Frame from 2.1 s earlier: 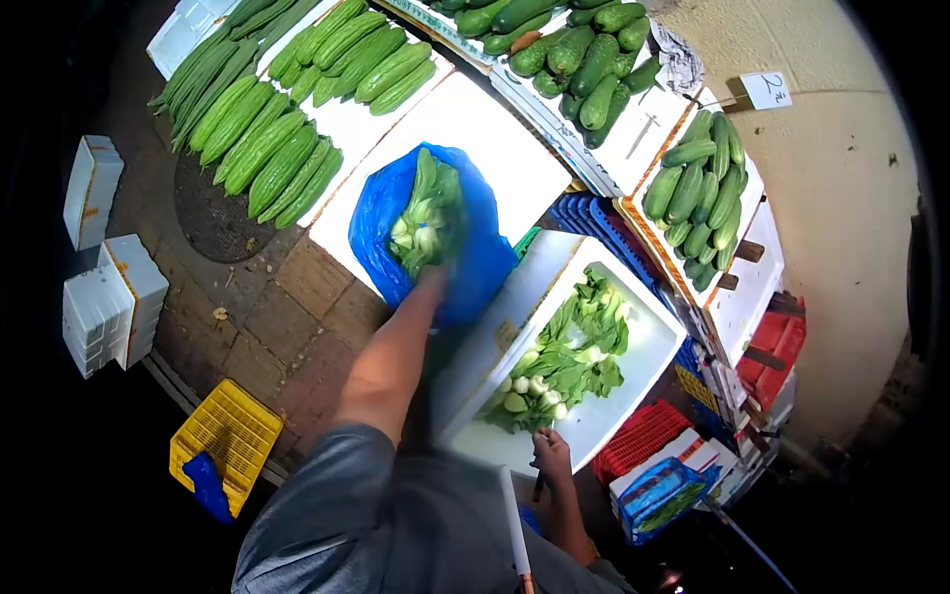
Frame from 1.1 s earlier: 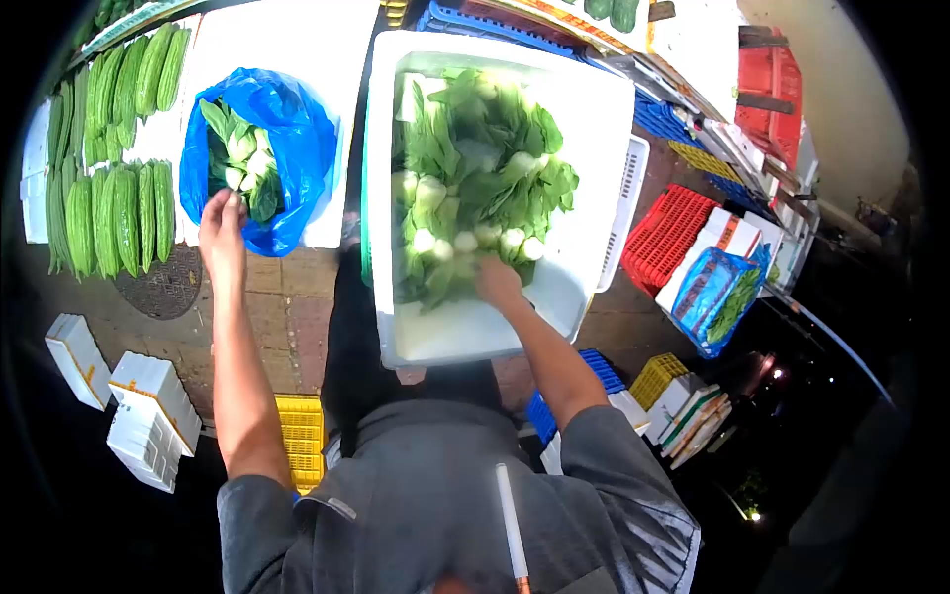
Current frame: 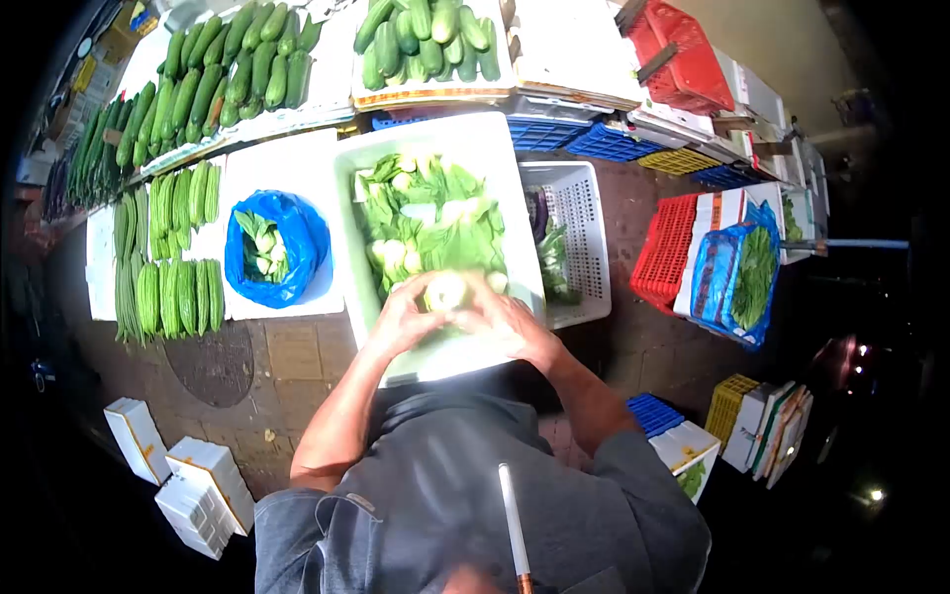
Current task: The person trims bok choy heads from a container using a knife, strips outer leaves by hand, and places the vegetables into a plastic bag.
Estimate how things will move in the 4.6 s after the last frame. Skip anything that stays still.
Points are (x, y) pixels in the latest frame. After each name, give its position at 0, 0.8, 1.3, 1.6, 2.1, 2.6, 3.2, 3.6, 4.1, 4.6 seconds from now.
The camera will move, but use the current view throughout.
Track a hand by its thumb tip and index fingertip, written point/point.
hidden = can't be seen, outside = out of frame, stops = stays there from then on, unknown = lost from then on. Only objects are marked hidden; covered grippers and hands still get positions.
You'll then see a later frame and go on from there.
knife with black and red handle: hidden hidden (607, 317) (588, 348) (591, 350) (594, 352) (585, 368) (568, 344) (486, 347) (417, 311)
bok choy head: (445, 294) (502, 303) (555, 292) (562, 299) (534, 301) (555, 309) (559, 319) (501, 299) (443, 276) (386, 311)
left hand: (449, 317)/(441, 277) (503, 329)/(504, 287) (557, 310)/(558, 275) (567, 296)/(565, 279) (538, 271)/(537, 271) (556, 296)/(551, 290) (588, 271)/(569, 264) (500, 268)/(512, 263) (431, 257)/(439, 235) (381, 289)/(385, 277)
right hand: (464, 313)/(471, 277) (519, 316)/(510, 283) (605, 290)/(597, 287) (577, 297)/(575, 275) (598, 283)/(619, 257) (566, 306)/(566, 285) (577, 313)/(577, 303) (558, 292)/(550, 288) (462, 302)/(469, 275) (403, 318)/(405, 304)

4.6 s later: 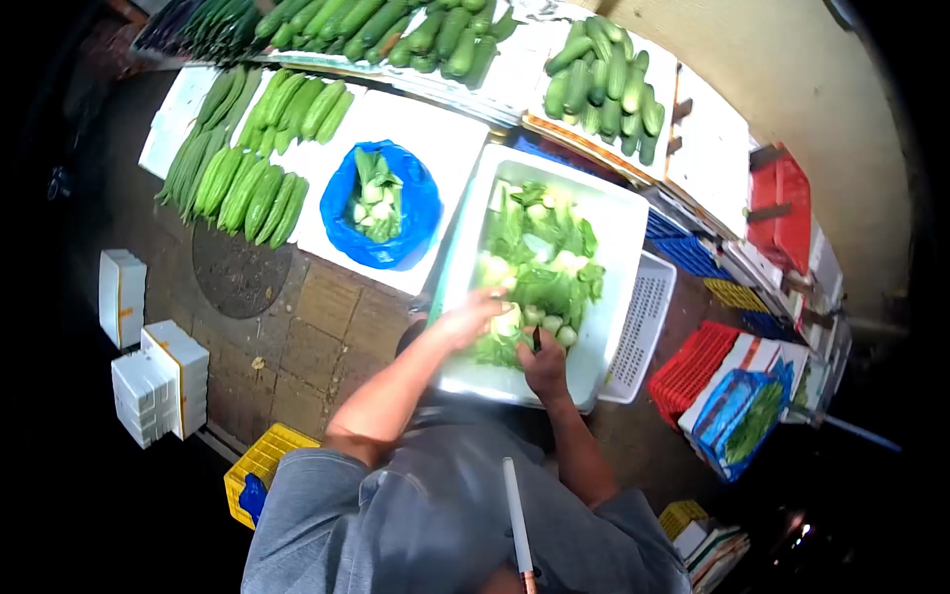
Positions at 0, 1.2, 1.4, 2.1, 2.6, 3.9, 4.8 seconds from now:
knife with black and red handle: (536, 343) (503, 364) (515, 354) hidden hidden (602, 366) (619, 372)
bok choy head: (500, 328) (382, 209) (381, 208) (386, 217) stops
bok choy head: hidden hidden hidden (510, 324) (512, 326) (596, 356) (608, 366)
left hand: (507, 307)/(507, 296) (385, 216)/(372, 202) (376, 218)/(362, 206) (394, 290)/(389, 282) (467, 355)/(465, 350) (582, 363)/(596, 341) (604, 378)/(618, 354)
right hand: (521, 343)/(526, 333) (488, 334)/(495, 335) (503, 324)/(506, 327) (504, 334)/(507, 337) (506, 333)/(507, 335) (604, 378)/(619, 349) (623, 387)/(630, 362)

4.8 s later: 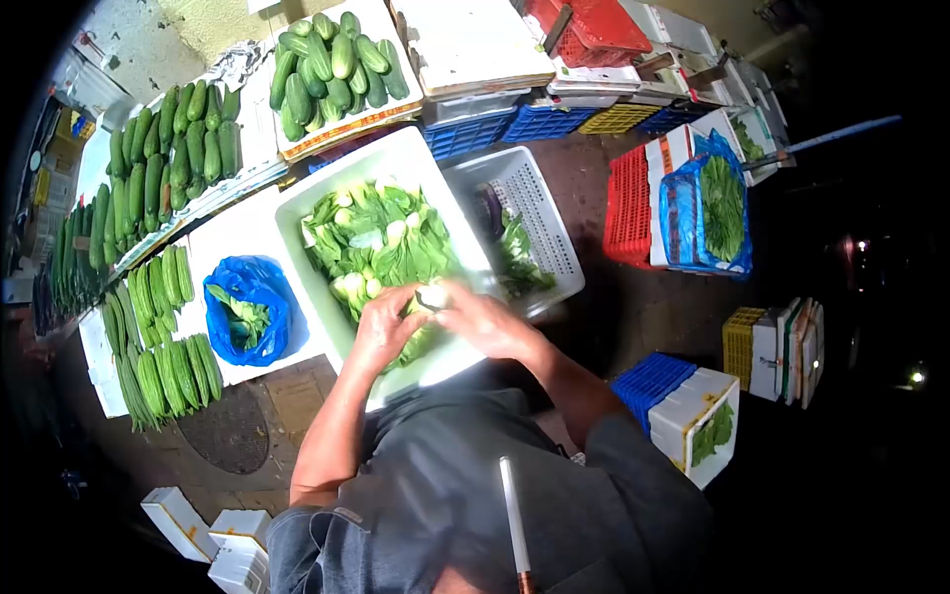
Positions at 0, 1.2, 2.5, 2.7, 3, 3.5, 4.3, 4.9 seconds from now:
knife with black and red handle: (430, 304) hidden hidden hidden (565, 259) (497, 300) (405, 346) hidden
bok choy head: (426, 304) (436, 304) (413, 309) (397, 311) (373, 305) (228, 348) (238, 321) (238, 321)
left hand: (428, 318)/(422, 288) (419, 267)/(427, 275) (424, 275)/(402, 279) (398, 270)/(401, 275) (351, 272)/(365, 267) (214, 339)/(217, 336) (218, 353)/(215, 354) (254, 370)/(257, 367)
right hand: (442, 316)/(440, 285) (433, 278)/(430, 273) (427, 305)/(435, 295) (431, 345)/(427, 333) (552, 256)/(550, 257) (483, 309)/(490, 305) (376, 320)/(386, 323) (380, 320)/(389, 315)

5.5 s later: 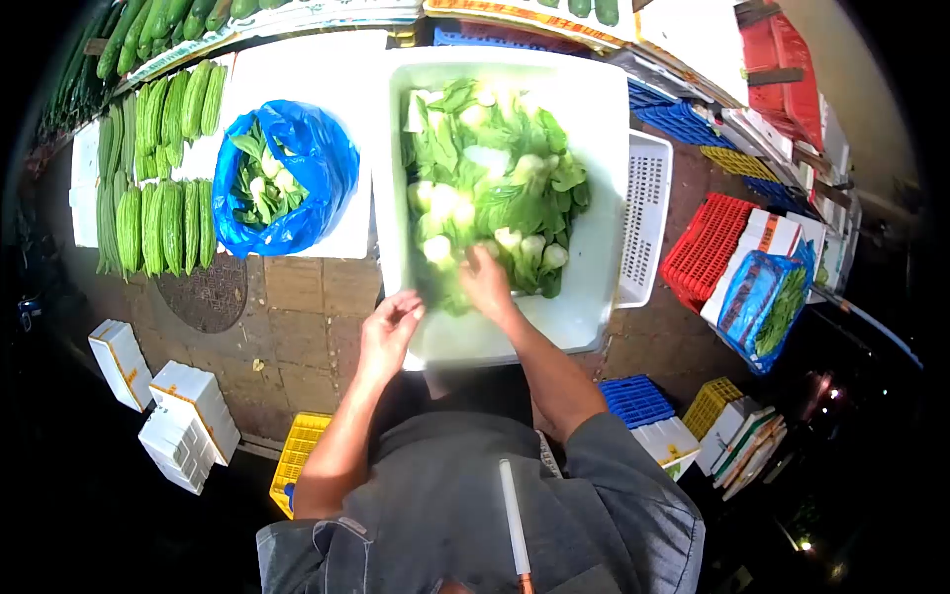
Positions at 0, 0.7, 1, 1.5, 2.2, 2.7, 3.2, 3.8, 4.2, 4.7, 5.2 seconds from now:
knife with black and red handle: hidden (553, 378) (550, 418) (569, 390) (605, 371) (643, 348) (673, 376) (678, 373) (681, 371) (673, 385) (653, 374)
bok choy head: (438, 260) (432, 254) (448, 253) (451, 266) (624, 340) (644, 351) (650, 347) (652, 368) (607, 358) (625, 370) (622, 383)
bok choy outer leaf: hidden hidden hidden hidden hidden hidden hidden (677, 391) (662, 367) (705, 320) (705, 320)
left hand: (417, 312)/(411, 294) (440, 252)/(409, 252) (456, 251)/(426, 250) (458, 263)/(433, 256) (596, 350)/(604, 312) (625, 359)/(637, 323) (633, 358)/(645, 322) (665, 324)/(657, 317) (643, 319)/(635, 320) (650, 344)/(646, 322) (645, 360)/(642, 343)
right hand: (459, 269)/(468, 252) (549, 339)/(533, 344) (544, 380)/(528, 382) (563, 377)/(548, 371) (625, 369)/(643, 316) (649, 367)/(656, 330) (678, 347)/(670, 318) (683, 342)/(673, 326) (672, 331)/(665, 321) (672, 345)/(664, 310) (671, 341)/(663, 343)

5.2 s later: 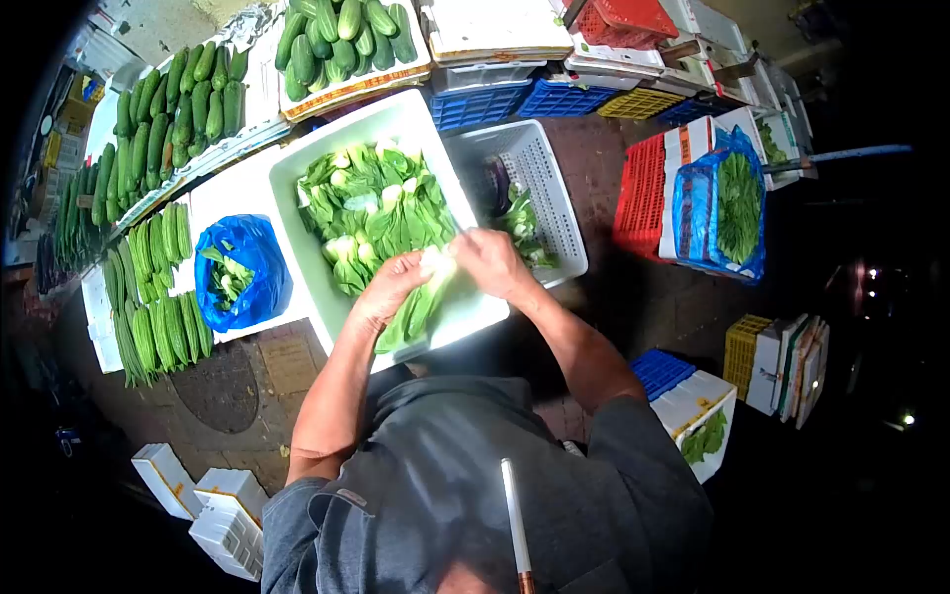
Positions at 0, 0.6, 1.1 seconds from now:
knife with black and red handle: (526, 301) (526, 306) (446, 312)
bok choy head: (422, 294) (366, 276) (214, 292)
left hand: (432, 267)/(445, 262) (334, 245)/(370, 238) (202, 314)/(207, 307)
right hand: (455, 245)/(462, 253) (512, 254)/(514, 262) (419, 275)/(427, 280)

